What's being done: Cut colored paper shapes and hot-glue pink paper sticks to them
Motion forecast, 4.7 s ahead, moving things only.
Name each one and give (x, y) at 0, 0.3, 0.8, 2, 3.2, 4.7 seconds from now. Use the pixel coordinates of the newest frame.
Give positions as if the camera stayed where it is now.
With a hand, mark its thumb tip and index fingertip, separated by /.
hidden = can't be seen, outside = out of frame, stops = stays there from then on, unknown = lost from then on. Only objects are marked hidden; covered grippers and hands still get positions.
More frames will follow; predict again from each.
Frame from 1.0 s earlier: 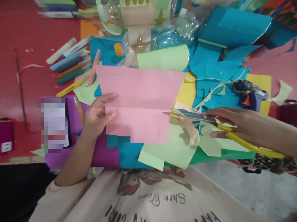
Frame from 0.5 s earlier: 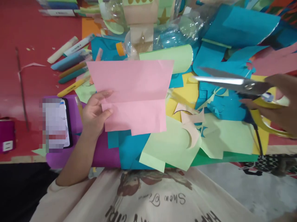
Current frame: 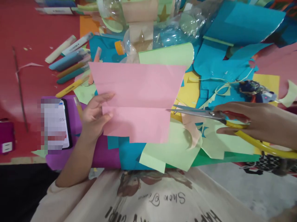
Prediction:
scissors with red and yellow handles: (220, 117) (211, 120) (210, 120) (210, 122) hidden (205, 124)
pink paper sheet: (136, 97) (141, 100) (141, 100) (144, 100) (156, 101) (158, 101)
left hand: (116, 113)/(108, 96) (119, 116)/(112, 98) (119, 115)/(113, 99) (122, 116)/(117, 98) (135, 113)/(138, 96) (137, 116)/(141, 99)
right hand: (217, 129)/(207, 113) (209, 131)/(198, 116) (205, 131)/(196, 115) (206, 131)/(197, 118) unknown

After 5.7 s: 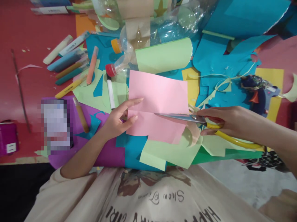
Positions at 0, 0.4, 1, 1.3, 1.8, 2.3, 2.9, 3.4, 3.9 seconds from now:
scissors with red and yellow handles: (202, 121) (202, 120) (197, 122) (197, 122) (198, 120) (197, 121) (197, 121) (193, 121) (193, 122)
pink paper sheet: (158, 101) (157, 99) (159, 100) (160, 100) (165, 97) (167, 98) stops
left hand: (137, 116)/(142, 100) (137, 117)/(141, 99) (139, 118)/(144, 101) (140, 117)/(145, 100) (144, 117)/(151, 98) (146, 118)/(153, 100) (147, 119)/(153, 100) stops
right hand: (201, 130)/(192, 117) (198, 128)/(191, 115) (192, 129)/(186, 117) (194, 128)/(187, 116) (196, 128)/(186, 116) (195, 128)/(186, 116) (201, 125)/(188, 116) (194, 126)/(182, 117) (194, 127)/(183, 118)

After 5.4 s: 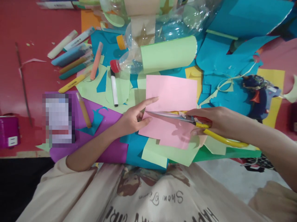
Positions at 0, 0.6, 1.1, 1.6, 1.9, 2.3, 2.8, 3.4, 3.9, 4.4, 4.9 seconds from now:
scissors with red and yellow handles: (192, 119) (193, 117) (220, 105) (216, 101) (219, 103) stops
pink paper sheet: (170, 95) (166, 90) (156, 83) (154, 102) (155, 109) (149, 101) (161, 105) (159, 108) stops
notched pink paper piece: hidden (166, 125) (158, 114) (165, 123) (165, 124) stops
left hand: (151, 120)/(159, 99) (148, 114)/(154, 94) (137, 97)/(141, 88) (137, 94)/(140, 90) (148, 90)/(146, 80) (141, 84)/(141, 80) (155, 103)/(154, 87) (152, 101)/(155, 95) (151, 100)/(155, 95) stops
right hand: (191, 126)/(182, 117) (193, 121)/(185, 114) (213, 110)/(219, 104) (211, 101)/(212, 92) (174, 106)/(161, 95) (155, 128)/(152, 128) (166, 101)/(171, 99) (166, 100)/(169, 93) (166, 100)/(168, 96) stops

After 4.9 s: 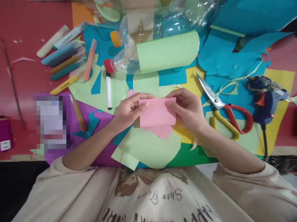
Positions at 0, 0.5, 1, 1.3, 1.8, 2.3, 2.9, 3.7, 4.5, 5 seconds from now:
pink paper sheet: (158, 112) (158, 112) (158, 112) (157, 112) (158, 112) (154, 122) (159, 107) (159, 97) stops
left hand: (150, 104)/(155, 97) (151, 104)/(154, 98) (150, 103)/(154, 98) (150, 103)/(154, 94) (150, 102)/(154, 98) (150, 110)/(156, 108) (153, 114)/(151, 84) (144, 102)/(142, 98) (143, 101)/(145, 92) (144, 102)/(144, 86)
right hand: (165, 103)/(168, 100) (165, 103)/(168, 100) (166, 102)/(168, 100) (166, 101)/(168, 101) (166, 102)/(168, 101) (160, 112)/(161, 110) (169, 102)/(174, 108) (172, 96)/(177, 103) stops

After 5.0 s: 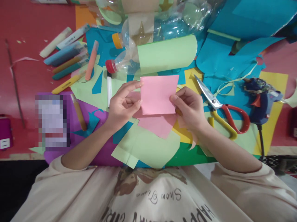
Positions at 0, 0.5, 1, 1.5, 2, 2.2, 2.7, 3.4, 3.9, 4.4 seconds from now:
pink paper sheet: (159, 95) (160, 93) (161, 93) (161, 92) (164, 90) (164, 90) (162, 91) (158, 113) (159, 113) (150, 106)
left hand: (144, 102)/(145, 86) (149, 109)/(145, 81) (146, 103)/(148, 94) (144, 103)/(149, 98) (144, 107)/(151, 93) (147, 109)/(152, 92) (148, 111)/(142, 71) (146, 102)/(147, 113) (153, 119)/(159, 110) (146, 114)/(149, 99)
right hand: (170, 95)/(176, 102) (171, 93)/(178, 101) (172, 92)/(179, 100) (173, 92)/(179, 100) (175, 91)/(180, 99) (175, 91)/(179, 99) (172, 95)/(176, 102) (176, 91)/(181, 102) (190, 86)/(183, 85) unknown

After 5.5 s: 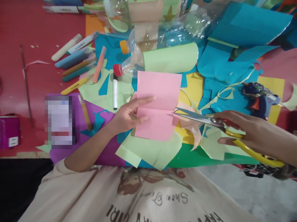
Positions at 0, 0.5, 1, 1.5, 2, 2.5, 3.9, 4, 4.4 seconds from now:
scissors with red and yellow handles: (219, 125) (209, 124) (208, 124) (208, 125) (209, 125) (207, 124) (199, 125) (198, 124) (193, 124)
pink paper sheet: (157, 106) (161, 108) (161, 109) (160, 108) (160, 109) (160, 109) (161, 110) stops
left hand: (149, 118)/(154, 99) (149, 121)/(159, 103) (149, 121)/(159, 103) (149, 121)/(159, 102) (148, 121)/(158, 102) (148, 121)/(158, 102) (150, 124)/(162, 104) stops
right hand: (213, 137)/(208, 120) (206, 137)/(196, 118) (206, 137)/(197, 119) (204, 136)/(195, 120) (206, 136)/(196, 120) (205, 134)/(195, 118) (201, 129)/(189, 121) (199, 130)/(187, 121) (193, 129)/(183, 122)

